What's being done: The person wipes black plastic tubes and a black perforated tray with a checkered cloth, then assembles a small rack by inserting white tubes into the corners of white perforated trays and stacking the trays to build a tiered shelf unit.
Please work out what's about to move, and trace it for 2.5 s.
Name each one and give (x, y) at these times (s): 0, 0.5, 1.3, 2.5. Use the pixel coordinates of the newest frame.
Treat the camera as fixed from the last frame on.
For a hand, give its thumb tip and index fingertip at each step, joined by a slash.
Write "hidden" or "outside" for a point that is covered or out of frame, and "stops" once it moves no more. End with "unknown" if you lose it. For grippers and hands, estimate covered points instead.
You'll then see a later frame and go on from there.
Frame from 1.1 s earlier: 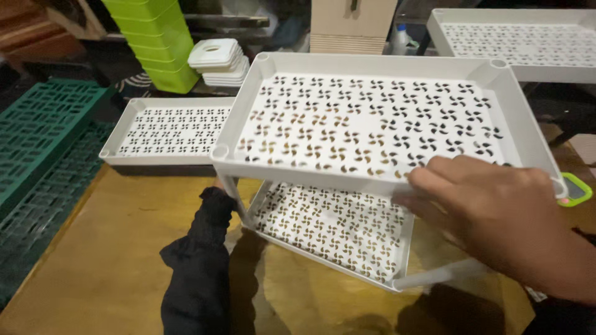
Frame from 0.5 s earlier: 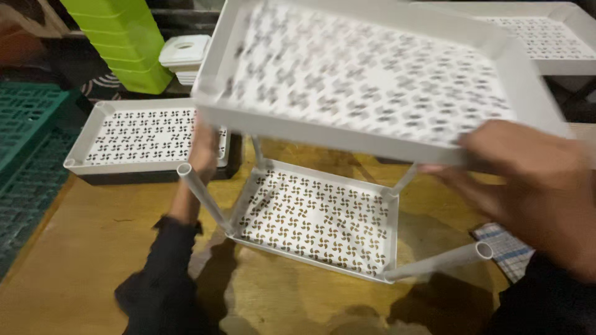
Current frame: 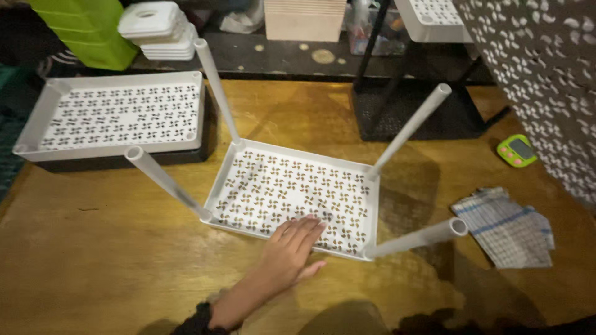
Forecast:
white perforated tray: (545, 88) (514, 149) (356, 64) (440, 143)
white perforated tray with four tubes: (295, 198) (287, 204) (269, 216) (223, 172)
left hand: (317, 264)/(316, 235) (294, 244)/(283, 249) (228, 211)/(184, 185) (216, 116)/(216, 86)
right hand: (564, 214)/(563, 217) (567, 225)/(557, 220) (432, 143)/(450, 114) (484, 177)/(481, 172)

